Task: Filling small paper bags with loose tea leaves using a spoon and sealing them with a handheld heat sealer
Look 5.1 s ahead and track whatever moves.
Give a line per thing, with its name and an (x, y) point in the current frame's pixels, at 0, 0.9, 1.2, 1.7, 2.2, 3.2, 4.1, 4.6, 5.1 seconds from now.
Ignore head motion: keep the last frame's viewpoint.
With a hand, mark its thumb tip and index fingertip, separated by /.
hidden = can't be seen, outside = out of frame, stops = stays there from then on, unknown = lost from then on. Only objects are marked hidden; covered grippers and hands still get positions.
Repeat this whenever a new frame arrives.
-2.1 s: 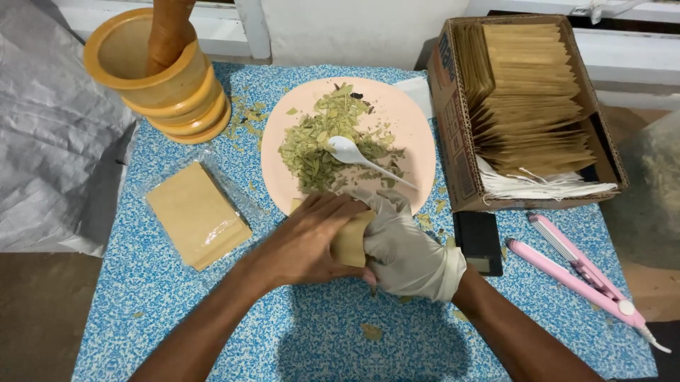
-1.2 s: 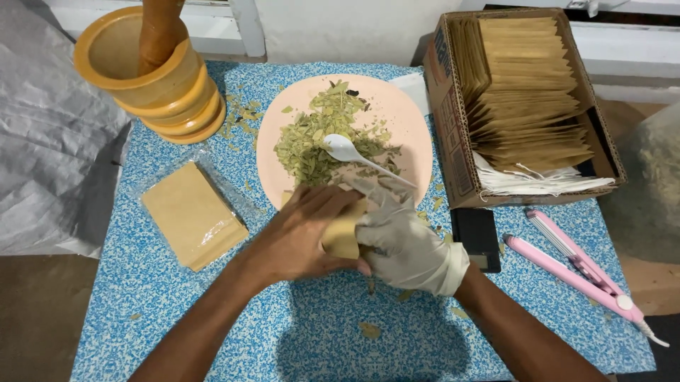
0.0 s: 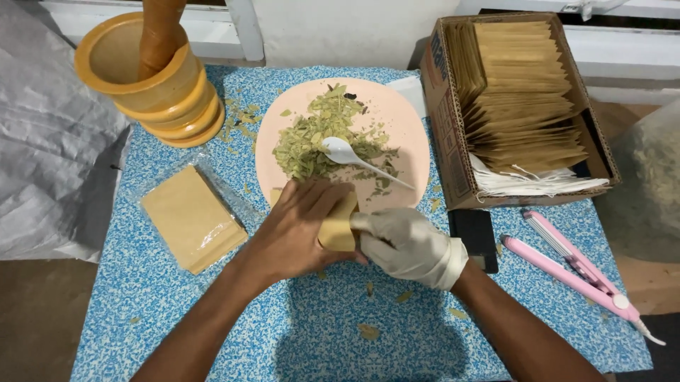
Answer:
small brown paper bag: (335, 225) (331, 217) (322, 209) (331, 218) (328, 215) (340, 203) (347, 220) (349, 225) (350, 215)
left hand: (366, 262)/(351, 191) (367, 252)/(345, 179) (359, 243)/(330, 170) (364, 252)/(344, 179) (364, 252)/(340, 172) (342, 200)/(337, 174) (346, 192)/(346, 202) (344, 190)/(344, 213) (335, 193)/(333, 195)
right hand: (353, 239)/(355, 251) (366, 235)/(338, 236) (372, 223)/(350, 231) (364, 225)/(349, 229) (372, 199)/(357, 181) (338, 221)/(344, 184) (337, 212)/(339, 198) (358, 196)/(358, 193) (366, 188)/(367, 189)

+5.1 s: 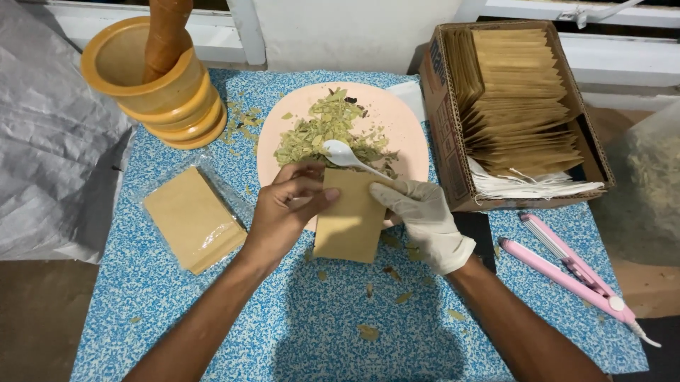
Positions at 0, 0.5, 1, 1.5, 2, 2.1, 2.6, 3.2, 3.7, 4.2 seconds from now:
small brown paper bag: (352, 215) (346, 214) (339, 203) (341, 203) (343, 203) (342, 201) (342, 203) (343, 206) (343, 208) (344, 215)
pink handheld heat sealer: (565, 267) (565, 267) (565, 267) (565, 267) (553, 260) (555, 259) (566, 265) (495, 234) (411, 174) (386, 182)
left hand: (337, 194)/(335, 195) (334, 189)/(330, 194) (321, 179)/(317, 188) (323, 182)/(324, 186) (323, 182)/(326, 184) (323, 180)/(326, 183) (323, 182)/(326, 185) (326, 184)/(331, 183) (328, 184)/(334, 187) (334, 191)/(337, 194)
right hand: (368, 189)/(368, 190) (367, 188)/(364, 191) (390, 166)/(379, 160) (472, 236)/(469, 209) (530, 277)/(568, 230) (532, 272)/(570, 231) (552, 282)/(579, 248) (489, 253)/(495, 216) (401, 183)/(412, 175) (373, 196)/(373, 158)

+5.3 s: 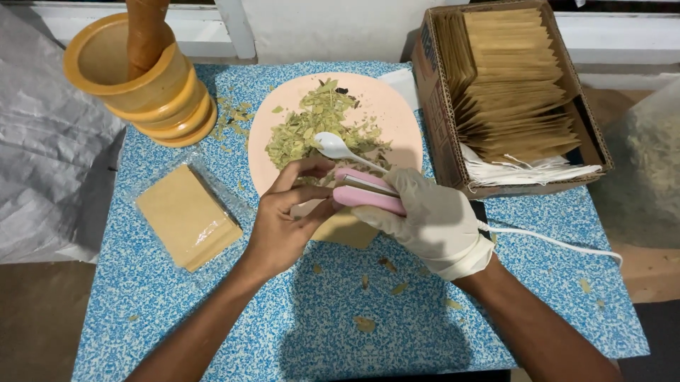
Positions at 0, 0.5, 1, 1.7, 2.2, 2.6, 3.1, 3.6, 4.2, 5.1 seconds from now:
small brown paper bag: (351, 223) (351, 223) (351, 224) (358, 214) (364, 204) (369, 198) stops
pink handheld heat sealer: (374, 194) (373, 194) (373, 193) (388, 180) (396, 167) (405, 163) stops
left hand: (339, 207)/(344, 189) (340, 207)/(345, 190) (341, 208)/(346, 192) (348, 200)/(342, 202) (339, 195)/(334, 206) (342, 192)/(334, 204) (335, 200)/(327, 209) (335, 200)/(325, 211) (332, 197)/(319, 210) (338, 202)/(319, 214)
right hand: (361, 215)/(391, 194) (358, 216)/(393, 195) (357, 217)/(390, 194) (378, 191)/(396, 183) (377, 180)/(403, 186) (372, 172)/(405, 180) (376, 173)/(407, 178) (378, 170)/(404, 178) (384, 173)/(410, 184) (381, 172)/(401, 178)

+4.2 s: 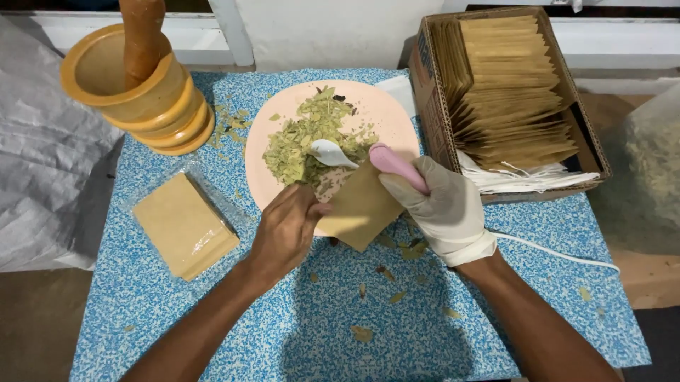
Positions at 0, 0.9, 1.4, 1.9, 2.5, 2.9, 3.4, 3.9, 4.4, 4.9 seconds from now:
small brown paper bag: (362, 206) (363, 206) (362, 207) (360, 215) (357, 215) stops
pink handheld heat sealer: (401, 170) (401, 169) (400, 170) (391, 181) (387, 181) stops
left hand: (328, 205)/(315, 218) (334, 210)/(315, 222) (336, 209)/(316, 213) (338, 206)/(337, 207) (336, 208)/(333, 211) (337, 209)/(333, 212) (334, 206)/(333, 208) (332, 208)/(333, 213) (331, 206)/(328, 217) (328, 202)/(332, 212)
right hand: (380, 180)/(406, 191) (377, 180)/(398, 186) (367, 177)/(395, 185) (368, 186)/(396, 196) (373, 194)/(399, 197) (370, 192)/(395, 194) (372, 195)/(397, 196) stops

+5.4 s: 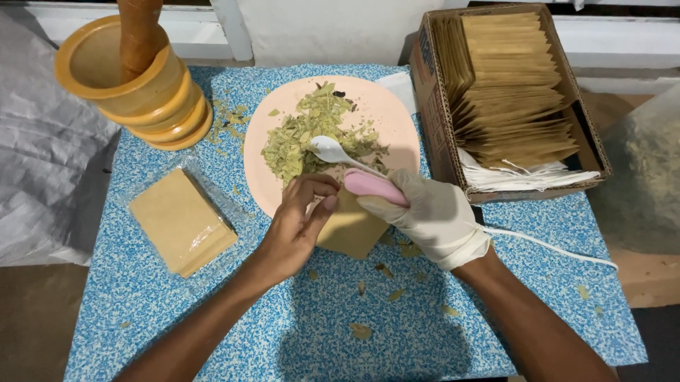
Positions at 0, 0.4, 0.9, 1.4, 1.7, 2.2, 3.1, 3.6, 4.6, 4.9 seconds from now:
small brown paper bag: (354, 223) (352, 225) (350, 232) (357, 217) (360, 214) (365, 207) stops
pink handheld heat sealer: (378, 188) (376, 189) (373, 195) (384, 182) (389, 176) (397, 170) stops
right hand: (367, 198)/(390, 201) (362, 204)/(389, 202) (361, 211)/(384, 202) (373, 194)/(396, 198) (371, 190)/(399, 193) (378, 182)/(405, 187) (376, 187)/(408, 194) (372, 182)/(402, 192) (375, 189)/(406, 191) (376, 188)/(405, 191)

